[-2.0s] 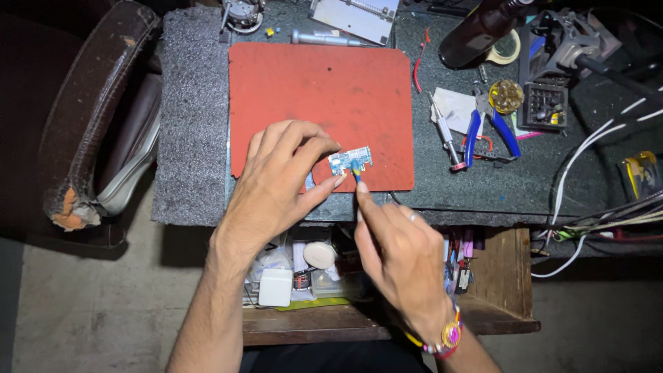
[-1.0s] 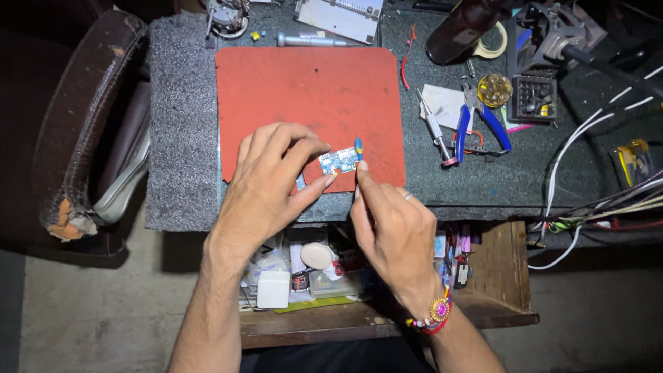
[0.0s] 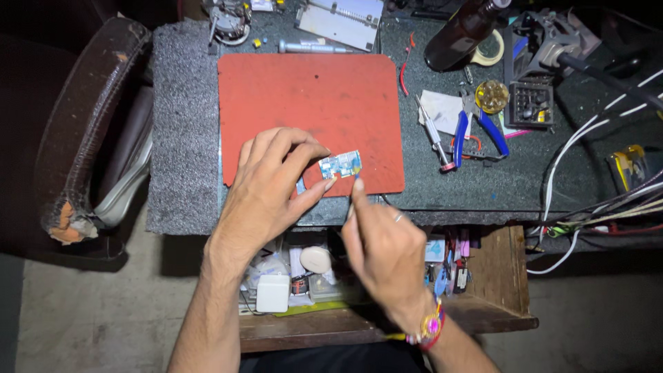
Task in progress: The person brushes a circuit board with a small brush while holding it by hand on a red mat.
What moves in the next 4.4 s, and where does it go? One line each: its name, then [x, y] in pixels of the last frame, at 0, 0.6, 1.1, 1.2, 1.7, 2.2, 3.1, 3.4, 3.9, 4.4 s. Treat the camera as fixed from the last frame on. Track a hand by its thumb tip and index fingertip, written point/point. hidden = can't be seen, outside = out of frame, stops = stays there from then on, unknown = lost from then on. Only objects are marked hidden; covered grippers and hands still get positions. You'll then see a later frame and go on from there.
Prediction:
blue and yellow toothbrush: [357, 174] [342, 183] [357, 167] [343, 178] [344, 171] [342, 173] [341, 171] [345, 181] [348, 171] [348, 168]
right hand: [352, 215]/[357, 182] [338, 229]/[342, 190] [352, 206]/[355, 173] [340, 227]/[345, 187] [347, 215]/[346, 180] [343, 221]/[343, 177] [348, 217]/[343, 178] [353, 228]/[347, 186] [350, 218]/[348, 176] [346, 214]/[347, 179]

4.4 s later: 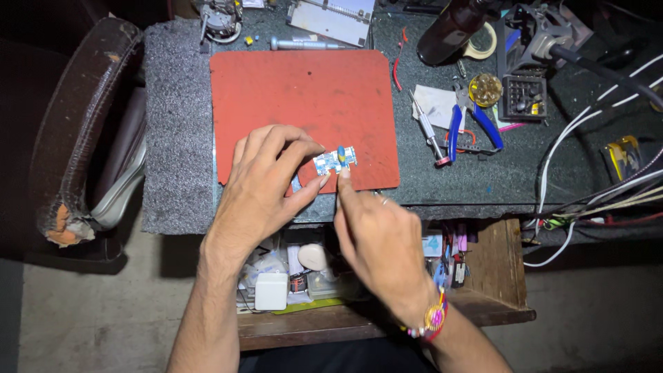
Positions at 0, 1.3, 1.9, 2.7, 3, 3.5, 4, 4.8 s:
small blue circuit board: [335, 160] [336, 161] [335, 160] [336, 160] [336, 161] [336, 162] [341, 161] [344, 169]
blue and yellow toothbrush: [343, 164] [350, 172] [354, 169] [358, 169] [359, 170] [357, 160] [366, 179] [363, 175]
left hand: [323, 181]/[317, 153] [323, 183]/[317, 153] [323, 182]/[317, 152] [324, 183]/[318, 153] [324, 182]/[318, 152] [324, 183]/[316, 154] [327, 184]/[319, 165] [345, 195]/[331, 146]
right hand: [341, 210]/[342, 176] [350, 218]/[349, 180] [350, 213]/[351, 177] [357, 210]/[357, 179] [360, 210]/[357, 179] [357, 203]/[357, 174] [368, 204]/[373, 171] [378, 201]/[371, 171]

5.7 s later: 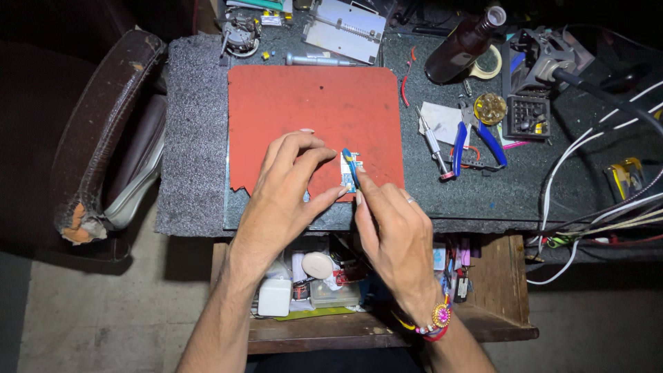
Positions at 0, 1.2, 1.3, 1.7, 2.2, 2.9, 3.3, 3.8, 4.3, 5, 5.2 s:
blue and yellow toothbrush: [354, 172] [352, 165] [352, 162] [353, 180] [356, 188] [352, 164] [356, 185] [357, 190] [360, 189] [355, 185] [352, 162]
right hand: [361, 199]/[360, 170] [352, 209]/[352, 173] [352, 207]/[354, 168] [353, 226]/[353, 190] [355, 234]/[357, 194] [352, 208]/[350, 176] [354, 233]/[358, 193] [355, 236]/[358, 197] [358, 236]/[361, 195] [355, 230]/[356, 193] [351, 204]/[352, 176]

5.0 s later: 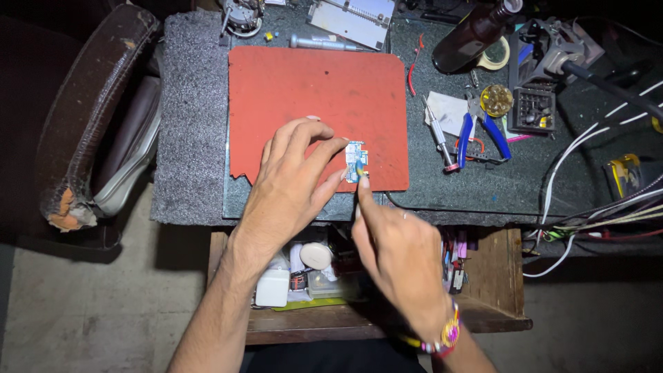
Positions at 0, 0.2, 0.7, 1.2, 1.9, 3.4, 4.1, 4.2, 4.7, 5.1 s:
blue and yellow toothbrush: [362, 173] [359, 150] [358, 155] [360, 161] [358, 150] [360, 175] [360, 160] [358, 152] [360, 161] [366, 175]
right hand: [359, 219]/[362, 182] [357, 193]/[359, 164] [356, 198]/[359, 170] [355, 204]/[358, 172] [355, 192]/[356, 163] [359, 219]/[360, 186] [357, 204]/[361, 170] [354, 195]/[358, 166] [359, 207]/[362, 175] [363, 220]/[367, 182]

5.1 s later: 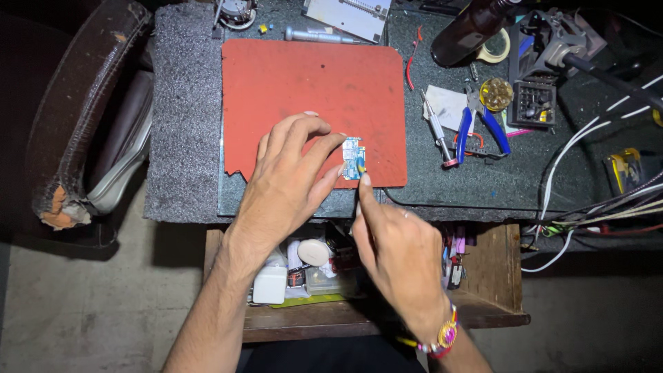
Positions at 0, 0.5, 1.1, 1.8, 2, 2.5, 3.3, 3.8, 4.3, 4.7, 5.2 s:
blue and yellow toothbrush: [363, 171] [366, 168] [366, 161] [361, 150] [359, 167] [362, 154] [355, 156] [354, 161] [352, 156] stops
right hand: [360, 217]/[363, 178] [360, 214]/[365, 174] [362, 205]/[367, 169] [357, 193]/[359, 162] [355, 212]/[358, 179] [360, 196]/[361, 163] [355, 197]/[354, 169] [354, 206]/[355, 173] [351, 200]/[352, 168] stops

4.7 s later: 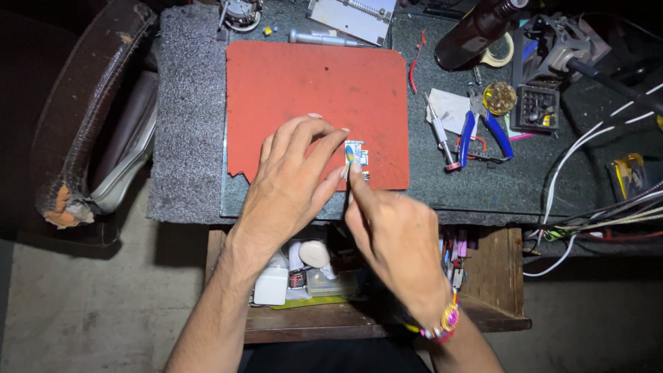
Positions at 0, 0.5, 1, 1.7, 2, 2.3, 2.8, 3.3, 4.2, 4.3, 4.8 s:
blue and yellow toothbrush: [351, 159] [353, 157] [353, 160] [353, 186] [351, 172] [356, 187] [364, 184] [365, 181] [366, 156] [367, 163] [366, 165]
right hand: [351, 201]/[351, 167] [354, 204]/[354, 167] [355, 208]/[355, 171] [356, 241]/[358, 194] [350, 221]/[351, 178] [358, 238]/[359, 193] [363, 235]/[367, 193] [362, 231]/[368, 188] [362, 201]/[366, 164] [364, 210]/[368, 172] [363, 212]/[367, 174]

